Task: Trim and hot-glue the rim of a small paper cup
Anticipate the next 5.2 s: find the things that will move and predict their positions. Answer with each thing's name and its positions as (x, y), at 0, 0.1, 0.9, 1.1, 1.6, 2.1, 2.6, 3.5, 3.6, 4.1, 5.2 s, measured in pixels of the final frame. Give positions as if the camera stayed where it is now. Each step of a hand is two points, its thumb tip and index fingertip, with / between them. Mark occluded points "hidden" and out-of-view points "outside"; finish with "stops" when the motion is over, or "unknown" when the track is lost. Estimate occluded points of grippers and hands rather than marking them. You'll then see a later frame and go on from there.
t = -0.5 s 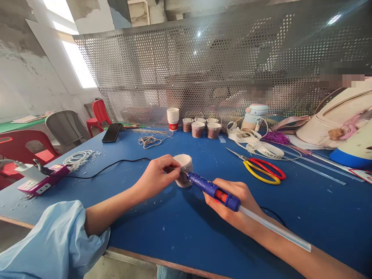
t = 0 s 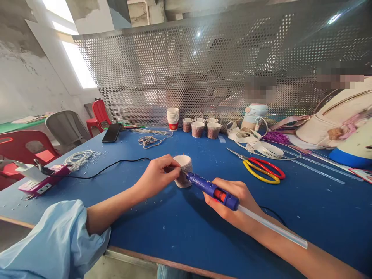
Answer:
blue hot glue gun: (210, 189) (215, 188) (220, 183) (220, 182) (220, 183) (221, 182) (227, 174) (224, 176) (223, 176) (223, 175) (199, 172)
left hand: (177, 169)/(180, 174) (176, 169)/(179, 174) (176, 177)/(175, 179) (175, 180)/(174, 180) (179, 182)/(176, 183) (179, 192)/(186, 177) (163, 156)/(166, 162) (181, 188)/(178, 179) (180, 193)/(182, 171) (167, 171)/(172, 171) (172, 182)/(176, 181)
right hand: (207, 191)/(217, 200) (208, 189)/(219, 199) (212, 184)/(218, 196) (210, 183)/(218, 195) (212, 184)/(219, 195) (212, 183)/(222, 195) (215, 176)/(225, 187) (212, 178)/(223, 189) (212, 178)/(223, 188) (213, 178)/(225, 188) (192, 183)/(194, 179)

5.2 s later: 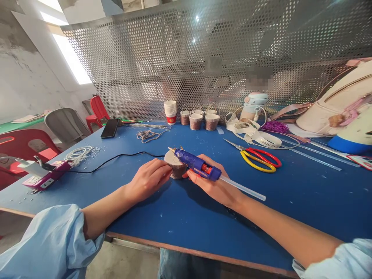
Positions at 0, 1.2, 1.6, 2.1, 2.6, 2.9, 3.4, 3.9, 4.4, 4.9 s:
blue hot glue gun: (195, 163) (222, 152) (224, 154) (224, 157) (223, 184) (213, 189) (208, 190) (208, 187) stops
left hand: (169, 173)/(173, 172) (95, 134)/(94, 149) (93, 141)/(88, 143) (96, 137)/(96, 145) (158, 155)/(162, 153) (178, 164)/(178, 170) (172, 164)/(170, 171) (169, 165)/(168, 169) (174, 163)/(174, 168) (177, 165)/(176, 170)
right hand: (187, 174)/(190, 169) (207, 158)/(203, 152) (210, 160)/(208, 162) (211, 165)/(212, 170) (218, 189)/(218, 189) (214, 195)/(212, 192) (209, 196)/(208, 191) (206, 191)/(205, 190) stops

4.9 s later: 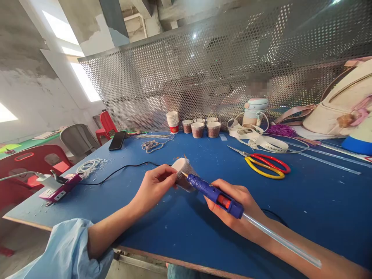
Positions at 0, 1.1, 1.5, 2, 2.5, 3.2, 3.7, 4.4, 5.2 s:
small mesh-wrapped paper cup: (184, 174) (185, 170) (185, 170) (185, 170) (182, 172) (181, 179) (182, 180) (181, 178) (185, 181)
blue hot glue gun: (213, 194) (213, 197) (213, 198) (213, 199) (215, 201) (217, 200) (222, 198) (227, 193) (225, 211)
left hand: (179, 174)/(179, 179) (180, 176)/(178, 180) (178, 175)/(178, 181) (179, 174)/(177, 182) (176, 177)/(174, 182) (174, 185)/(175, 191) (179, 181)/(176, 191) (186, 194)/(179, 184) (175, 187)/(182, 186)
right hand: (209, 199)/(210, 201) (209, 200)/(212, 202) (210, 200)/(212, 203) (209, 203)/(212, 203) (211, 204)/(215, 205) (212, 202)/(215, 203) (214, 200)/(217, 202) (219, 193)/(223, 201) (221, 214)/(223, 215)

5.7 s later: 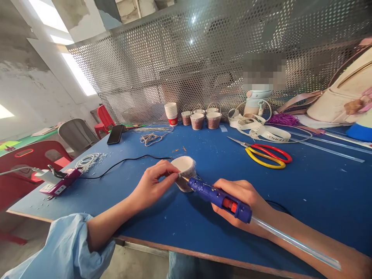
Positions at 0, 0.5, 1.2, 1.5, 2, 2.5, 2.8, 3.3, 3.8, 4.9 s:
blue hot glue gun: (217, 198) (216, 199) (219, 202) (224, 199) (227, 194) (226, 191) (219, 197) (216, 197) (214, 197) (212, 198)
left hand: (176, 173)/(180, 178) (177, 175)/(180, 179) (175, 177)/(175, 182) (174, 181)/(176, 187) (177, 188)/(181, 182) (172, 173)/(174, 177) (172, 169)/(173, 174) (173, 168)/(177, 175) (177, 170)/(181, 177) (179, 174)/(182, 178)
right hand: (214, 201)/(216, 200) (213, 201)/(216, 201) (214, 204)/(219, 204) (217, 198)/(220, 200) (219, 194)/(223, 196) (219, 192)/(222, 196) (216, 199)/(218, 200) (212, 198)/(215, 200) stops

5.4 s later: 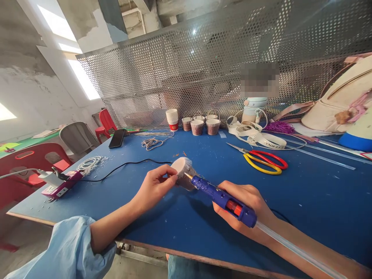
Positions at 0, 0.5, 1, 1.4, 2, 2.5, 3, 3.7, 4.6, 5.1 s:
small mesh-wrapped paper cup: (184, 173) (182, 178) (184, 181) (185, 181) (186, 182) (182, 175) (188, 170) stops
left hand: (179, 176)/(177, 181) (173, 182)/(172, 187) (178, 190)/(180, 192) (184, 190)/(181, 195) (189, 197)/(184, 192) (173, 169)/(175, 171) (177, 170)/(179, 176) (178, 171)/(180, 178) (181, 174)/(184, 182) (177, 170)/(180, 173)

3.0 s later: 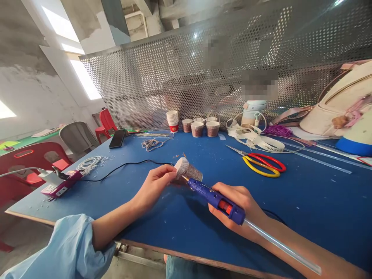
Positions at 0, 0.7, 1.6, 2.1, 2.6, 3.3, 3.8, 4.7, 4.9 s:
blue hot glue gun: (214, 199) (215, 199) (217, 200) (220, 194) (219, 200) (216, 198) (216, 198) (214, 203) (214, 203)
right hand: (211, 201)/(214, 204) (211, 201)/(215, 204) (212, 201)/(215, 205) (214, 195)/(220, 203) (213, 200)/(217, 205) (211, 199)/(217, 204) (211, 199)/(216, 203) (210, 204)/(215, 205) (210, 205)/(214, 206)

